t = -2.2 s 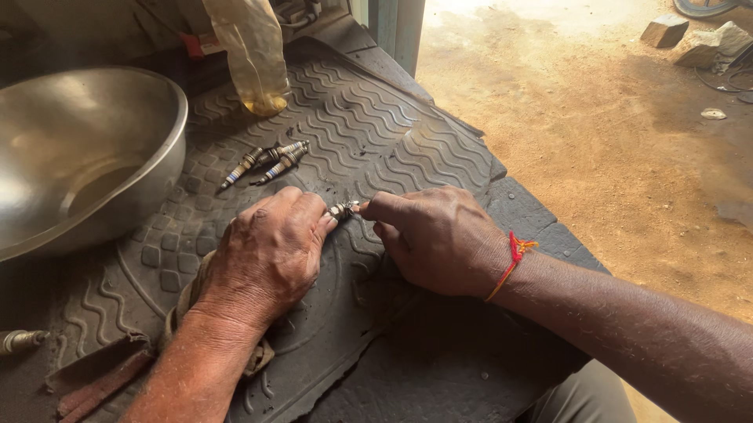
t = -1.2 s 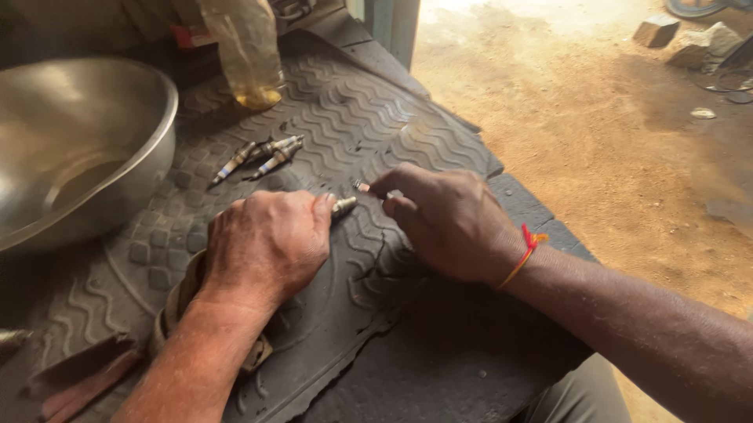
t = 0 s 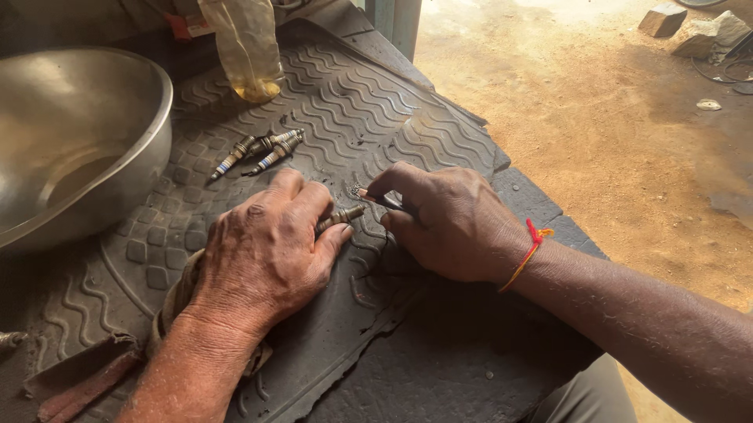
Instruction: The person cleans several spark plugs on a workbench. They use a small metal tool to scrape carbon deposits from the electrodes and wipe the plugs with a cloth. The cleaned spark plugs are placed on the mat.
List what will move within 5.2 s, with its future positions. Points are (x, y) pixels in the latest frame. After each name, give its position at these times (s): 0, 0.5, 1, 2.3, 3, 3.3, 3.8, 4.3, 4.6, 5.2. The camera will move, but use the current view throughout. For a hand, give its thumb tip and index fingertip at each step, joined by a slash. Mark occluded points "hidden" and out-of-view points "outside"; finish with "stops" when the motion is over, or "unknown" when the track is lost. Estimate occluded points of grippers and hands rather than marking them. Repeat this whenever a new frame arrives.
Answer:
small metal scraping tool: (374, 197) (372, 195) (371, 196) (345, 202) (344, 202) (344, 201) (344, 199) (347, 223) (348, 201) (352, 211)
left hand: (349, 230)/(324, 210) (337, 219)/(321, 205) (332, 217)/(323, 202) (332, 213)/(315, 222) (328, 217)/(313, 213) (323, 210)/(303, 222) (324, 203)/(301, 222) (329, 196)/(317, 221) (327, 203)/(314, 231) (327, 204)/(312, 231)
right hand: (385, 220)/(376, 190) (384, 217)/(372, 191) (384, 218)/(370, 192) (376, 221)/(353, 201) (373, 221)/(352, 201) (376, 224)/(352, 203) (377, 228)/(351, 200) (377, 231)/(360, 217) (377, 213)/(359, 198) (384, 235)/(359, 210)

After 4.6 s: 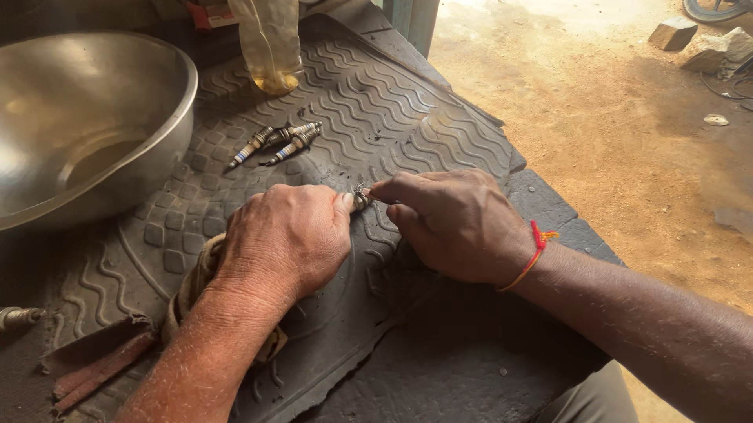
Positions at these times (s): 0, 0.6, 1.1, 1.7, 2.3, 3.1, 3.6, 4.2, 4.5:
small metal scraping tool: (367, 194) (371, 203) (369, 199) (389, 197) (395, 182) (370, 197) (374, 215) (364, 199) (366, 207)
left hand: (344, 195)/(329, 223) (345, 196)/(328, 223) (353, 204)/(328, 227) (347, 219)/(319, 220) (345, 208)/(323, 216) (350, 211)/(328, 216) (345, 199)/(323, 219) (344, 201)/(322, 220) (334, 196)/(313, 217)
right hand: (395, 206)/(378, 191) (401, 228)/(379, 202) (403, 226)/(378, 199) (408, 212)/(390, 190) (408, 198)/(396, 182) (399, 214)/(379, 194) (401, 230)/(383, 213) (394, 222)/(373, 201) (395, 224)/(377, 207)

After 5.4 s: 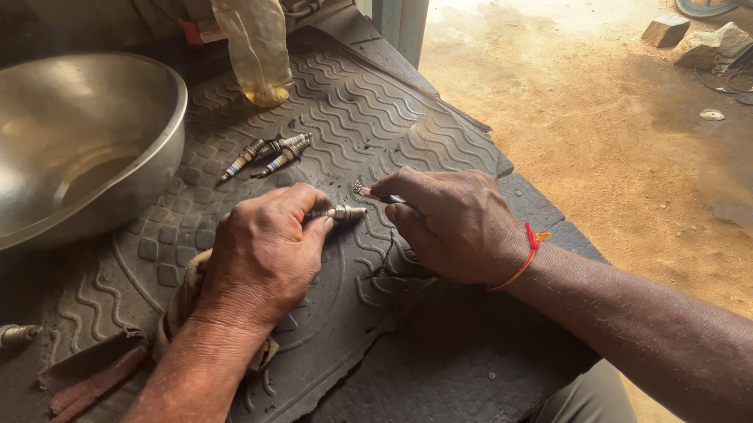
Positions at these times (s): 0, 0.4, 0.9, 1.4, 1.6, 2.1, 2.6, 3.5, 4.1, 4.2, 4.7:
small metal scraping tool: (373, 194) (368, 205) (360, 229) (365, 206) (361, 206) (353, 217) (365, 206) (358, 226) (364, 205) (362, 206) (366, 223)
left hand: (331, 219)/(325, 208) (337, 229)/(320, 219) (335, 220)/(316, 222) (327, 225)/(318, 217) (330, 229)/(315, 221) (333, 224)/(314, 226) (332, 226)/(316, 219) (331, 224)/(314, 219) (333, 225)/(318, 225) (339, 225)/(321, 223) (341, 220)/(326, 222)
right hand: (393, 212)/(379, 193) (388, 218)/(369, 200) (388, 247)/(368, 232) (390, 222)/(372, 205) (389, 220)/(369, 204) (379, 234)/(364, 224) (390, 219)/(372, 203) (384, 238)/(365, 225) (389, 221)/(370, 203) (389, 221)/(368, 203) (390, 240)/(371, 222)

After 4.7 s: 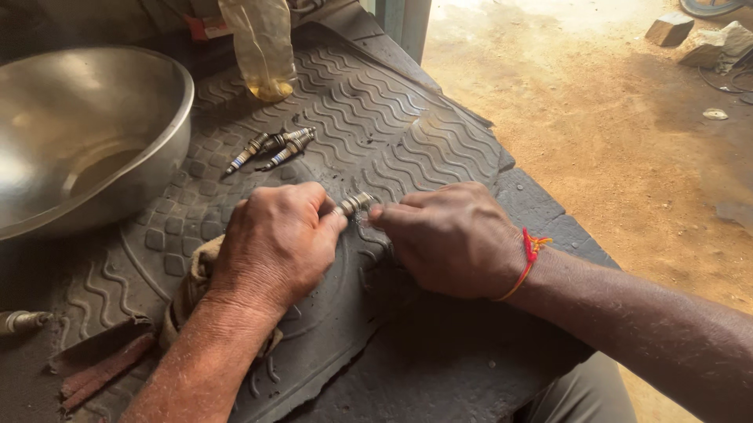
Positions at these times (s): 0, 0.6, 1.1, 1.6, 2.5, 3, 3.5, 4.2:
small metal scraping tool: (366, 217) (363, 198) (356, 210) (369, 197) (359, 224) (361, 195) (366, 191) (376, 178)
left hand: (341, 215)/(326, 217) (337, 224)/(319, 208) (339, 219)/(320, 221) (337, 223)/(319, 214) (333, 214)/(315, 218) (333, 212)/(312, 218) (332, 211)/(311, 220) (338, 218)/(316, 211)
right hand: (390, 234)/(371, 216) (389, 213)/(370, 196) (387, 233)/(362, 214) (392, 211)/(375, 195) (388, 234)/(368, 223) (389, 215)/(370, 203) (388, 207)/(373, 193) (392, 193)/(381, 175)

